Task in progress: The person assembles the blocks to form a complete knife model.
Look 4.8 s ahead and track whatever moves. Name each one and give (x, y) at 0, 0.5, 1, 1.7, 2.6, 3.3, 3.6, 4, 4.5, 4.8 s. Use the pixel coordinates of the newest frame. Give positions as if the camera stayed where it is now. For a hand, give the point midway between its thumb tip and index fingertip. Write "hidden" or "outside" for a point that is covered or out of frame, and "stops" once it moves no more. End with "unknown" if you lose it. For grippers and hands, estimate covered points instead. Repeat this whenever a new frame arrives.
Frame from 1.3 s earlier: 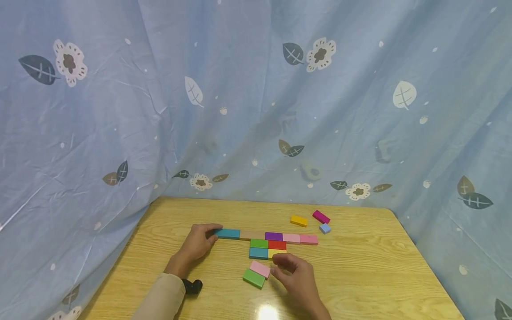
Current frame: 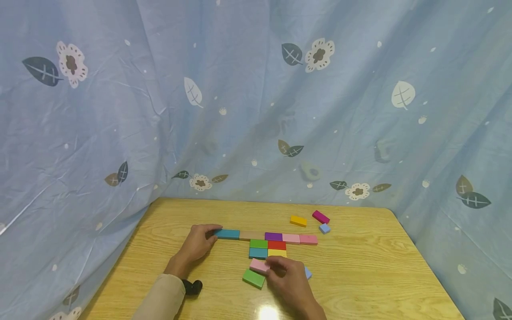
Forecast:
green rectangular block: (254, 279) (254, 279) (254, 279) (254, 279) (254, 279) (255, 279) (254, 279) (271, 279) (299, 265) (295, 263)
left hand: (220, 234) (221, 234) (220, 233) (221, 234) (238, 239) (260, 262) stops
right hand: (266, 268) (263, 266) (260, 268) (260, 266) (264, 276) (258, 283) (259, 283) (277, 281) (307, 269) (302, 265)

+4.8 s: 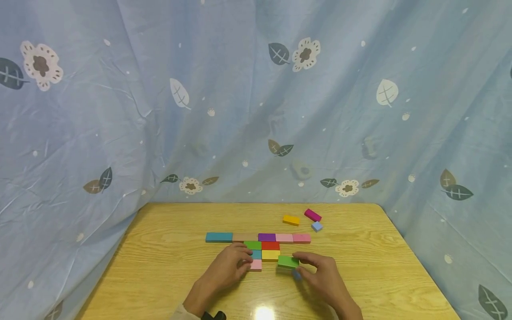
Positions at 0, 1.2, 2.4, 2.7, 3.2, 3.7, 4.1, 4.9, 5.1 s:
green rectangular block: (289, 262) (272, 265) stops
magenta rectangular block: (313, 215) (313, 215) (313, 215) (313, 215) (313, 215) (312, 215) (315, 215) (321, 214) (328, 216)
left hand: (253, 266) (253, 266) (256, 262) (265, 262) (272, 266) stops
right hand: (296, 264) (278, 266) (281, 258) (301, 234) (321, 215) (321, 214) (325, 214) (331, 215) (337, 217)

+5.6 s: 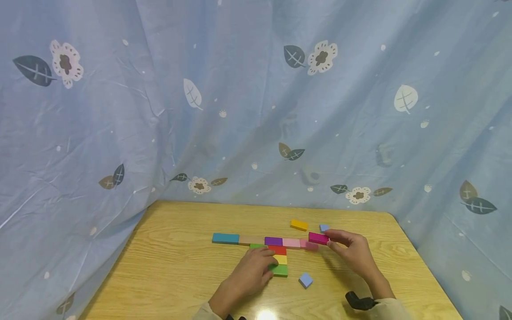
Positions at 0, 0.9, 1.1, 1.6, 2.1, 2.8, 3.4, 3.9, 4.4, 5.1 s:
magenta rectangular block: (318, 239) (297, 252) stops
orange-yellow rectangular block: (298, 225) (298, 225) (298, 225) (298, 225) (298, 225) (298, 225) (298, 225) (299, 224) (299, 225) (315, 230)
right hand: (329, 239) (304, 251) (304, 252) (302, 253) (301, 253) (309, 232) (311, 220) (308, 221) (307, 225) (324, 231)

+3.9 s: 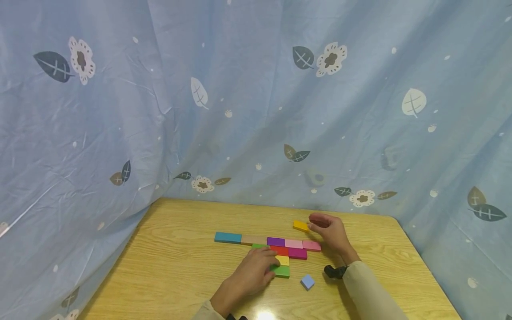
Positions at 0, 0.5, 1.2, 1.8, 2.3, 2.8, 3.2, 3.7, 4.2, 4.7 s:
orange-yellow rectangular block: (302, 226) (302, 226) (318, 232) (314, 255) (301, 263) stops
right hand: (311, 223) (310, 226) (327, 233) (324, 255) (309, 263) (306, 264) (305, 263) (306, 260) (332, 231) (336, 226)

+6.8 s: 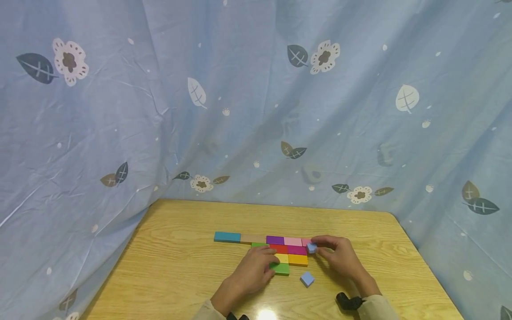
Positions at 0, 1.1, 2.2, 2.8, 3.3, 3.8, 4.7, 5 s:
small light blue square block: (307, 279) (307, 279) (307, 279) (306, 281) (308, 283) (306, 285) (295, 269) (295, 269)
right hand: (315, 248) (313, 251) (316, 254) (309, 276) (310, 283) (307, 283) (298, 270) (297, 270)

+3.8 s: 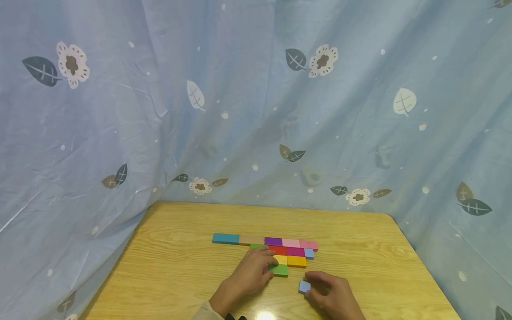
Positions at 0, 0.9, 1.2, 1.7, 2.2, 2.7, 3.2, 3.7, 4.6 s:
small light blue square block: (305, 287) (294, 271) stops
right hand: (306, 285) (296, 272) (295, 272) (295, 271) (293, 269) (292, 262) (291, 251) (299, 246) unknown

